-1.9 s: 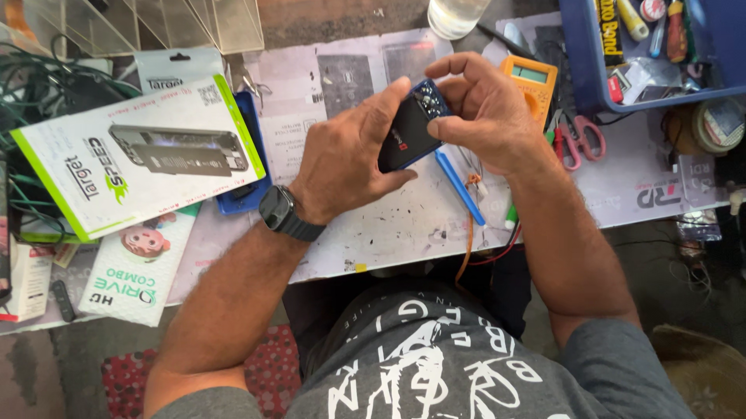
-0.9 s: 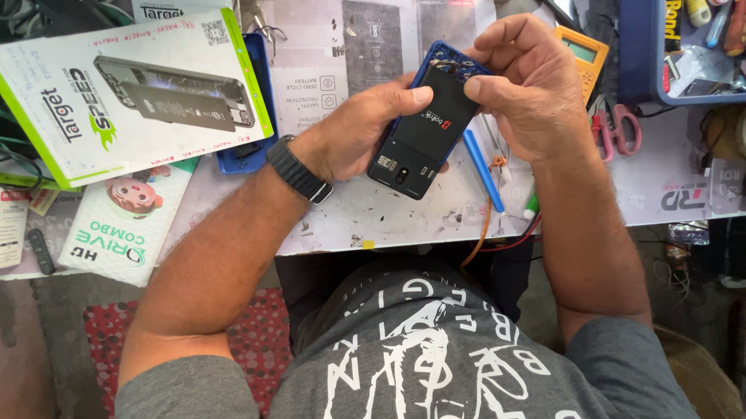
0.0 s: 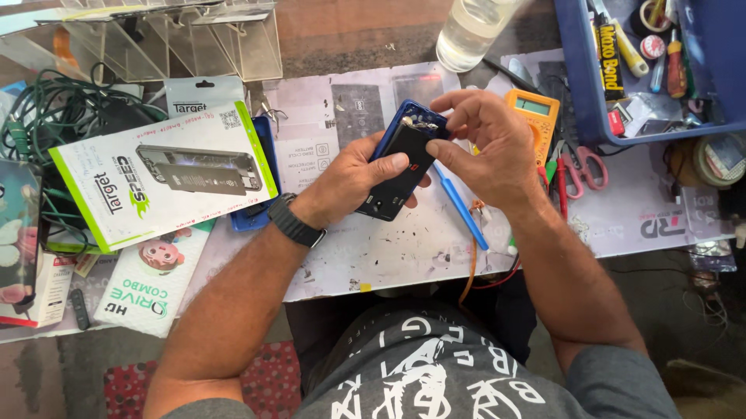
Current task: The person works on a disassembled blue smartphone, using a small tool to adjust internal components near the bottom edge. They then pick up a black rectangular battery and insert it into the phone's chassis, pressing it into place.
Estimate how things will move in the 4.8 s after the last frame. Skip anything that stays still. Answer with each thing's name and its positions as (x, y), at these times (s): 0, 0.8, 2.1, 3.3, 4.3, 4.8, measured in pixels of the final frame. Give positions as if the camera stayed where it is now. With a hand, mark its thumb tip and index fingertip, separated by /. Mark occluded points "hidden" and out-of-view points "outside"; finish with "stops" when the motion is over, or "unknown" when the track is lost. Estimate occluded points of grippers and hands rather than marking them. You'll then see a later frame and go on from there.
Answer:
blue smartphone with exposed black battery: (400, 161) (404, 166) (400, 165) (397, 162) (417, 163) (413, 170)
left hand: (403, 156)/(421, 147) (407, 165)/(423, 158) (399, 157)/(420, 150) (395, 144)/(415, 142) (419, 173)/(420, 165) (423, 174)/(425, 162)
right hand: (429, 148)/(446, 124) (437, 129)/(446, 128) (427, 139)/(426, 132) (413, 155)/(415, 134) (424, 161)/(450, 128) (417, 157)/(432, 143)

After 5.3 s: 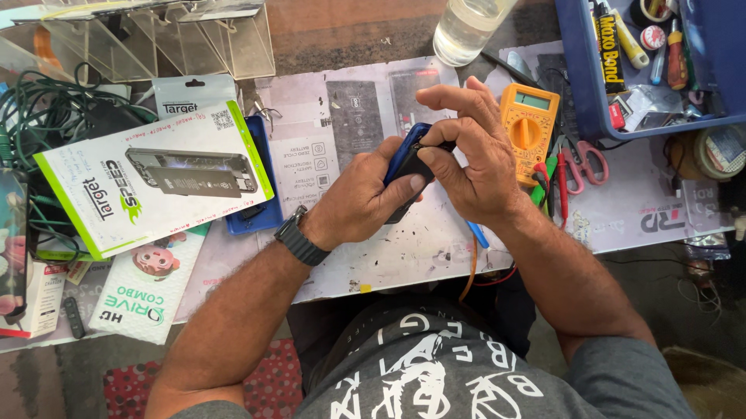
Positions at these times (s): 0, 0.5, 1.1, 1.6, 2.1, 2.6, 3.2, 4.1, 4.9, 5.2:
blue smartphone with exposed black battery: (410, 170) (407, 178) (406, 176) (404, 177) (402, 179) (399, 175) (394, 166) (380, 155) (389, 155) (392, 157)
yellow-handled screwdriver: hidden hidden hidden hidden hidden hidden (492, 166) (492, 166) (466, 123) (555, 87)
left hand: (425, 180)/(422, 159) (408, 164)/(430, 155) (396, 147)/(432, 159) (399, 148)/(432, 145) (400, 154)/(431, 149) (401, 151)/(432, 148) (385, 135)/(418, 148) (380, 124)/(414, 139) (387, 124)/(417, 143) (388, 125)/(417, 146)
right hand: (418, 153)/(429, 143) (419, 153)/(429, 142) (419, 153)/(429, 146) (423, 148)/(429, 143) (421, 154)/(431, 145) (426, 154)/(431, 145) (495, 131)/(519, 121) (606, 170)/(613, 160) (468, 128)/(474, 85) (533, 81)/(534, 67)

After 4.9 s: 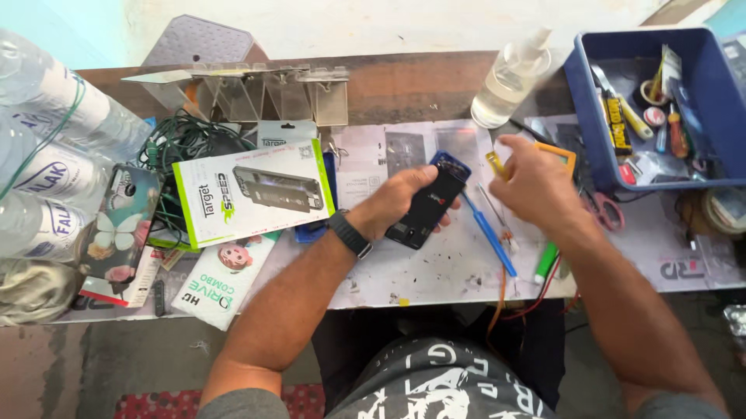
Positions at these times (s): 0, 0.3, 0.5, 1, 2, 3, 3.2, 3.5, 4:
blue smartphone with exposed black battery: (429, 201) (432, 204) (429, 206) (420, 221) (425, 258) (425, 258) (425, 258) hidden hidden
yellow-handled screwdriver: (498, 168) (560, 131) (528, 142) (493, 154) (493, 160) outside outside hidden hidden
left hand: (433, 167)/(456, 186) (434, 169)/(456, 189) (431, 168)/(457, 190) (436, 195)/(432, 200) (416, 155)/(407, 166) (498, 147)/(501, 160) (611, 73)/(592, 75) unknown
right hand: (500, 179)/(505, 145) (550, 137)/(551, 128) (535, 143)/(529, 129) (477, 166)/(487, 153) (491, 171)/(497, 160) (744, 222)/outside outside outside (669, 322)/(603, 87)

